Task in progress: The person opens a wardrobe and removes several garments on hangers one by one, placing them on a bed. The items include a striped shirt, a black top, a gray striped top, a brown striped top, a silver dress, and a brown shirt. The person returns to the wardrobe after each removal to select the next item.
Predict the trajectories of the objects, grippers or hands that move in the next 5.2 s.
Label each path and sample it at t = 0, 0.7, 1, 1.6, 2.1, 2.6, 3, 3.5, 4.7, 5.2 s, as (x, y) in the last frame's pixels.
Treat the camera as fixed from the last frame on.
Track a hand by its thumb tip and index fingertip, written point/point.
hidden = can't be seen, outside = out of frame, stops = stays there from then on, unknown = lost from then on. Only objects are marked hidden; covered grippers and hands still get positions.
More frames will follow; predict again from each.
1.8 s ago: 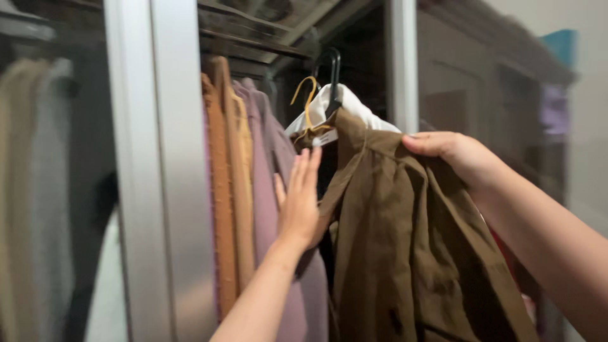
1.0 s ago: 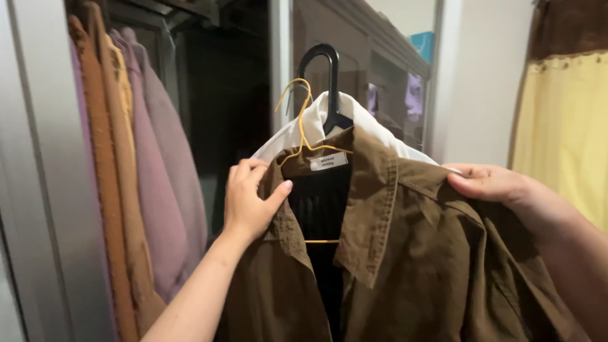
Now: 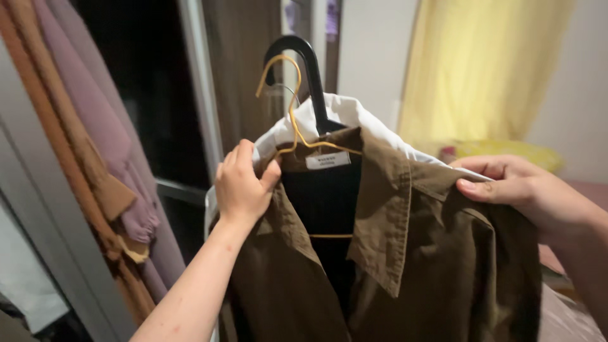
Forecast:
bunch of brown, black and white garments on hangers: (361, 256) outside hidden outside outside outside (603, 306) (551, 327) outside outside
left hand: (281, 158)/(255, 154) (495, 166)/(448, 152) outside outside outside (604, 228)/(580, 226) (551, 243)/(533, 243) (521, 279)/(508, 276) (567, 302)/(542, 278) (607, 292)/(576, 262)
right hand: (459, 184)/(436, 186) outside outside outside outside outside outside outside (597, 317)/(601, 298) outside

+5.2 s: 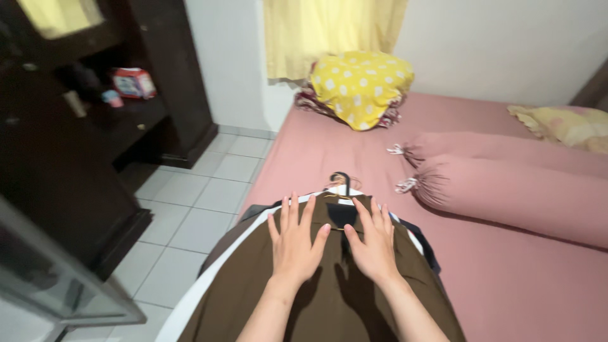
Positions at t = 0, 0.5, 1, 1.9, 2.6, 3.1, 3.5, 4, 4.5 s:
left hand: (326, 227)/(310, 196) (195, 269)/(169, 229) outside outside outside outside outside outside outside
right hand: (346, 228)/(355, 200) (239, 241)/(244, 205) outside outside outside outside outside outside outside

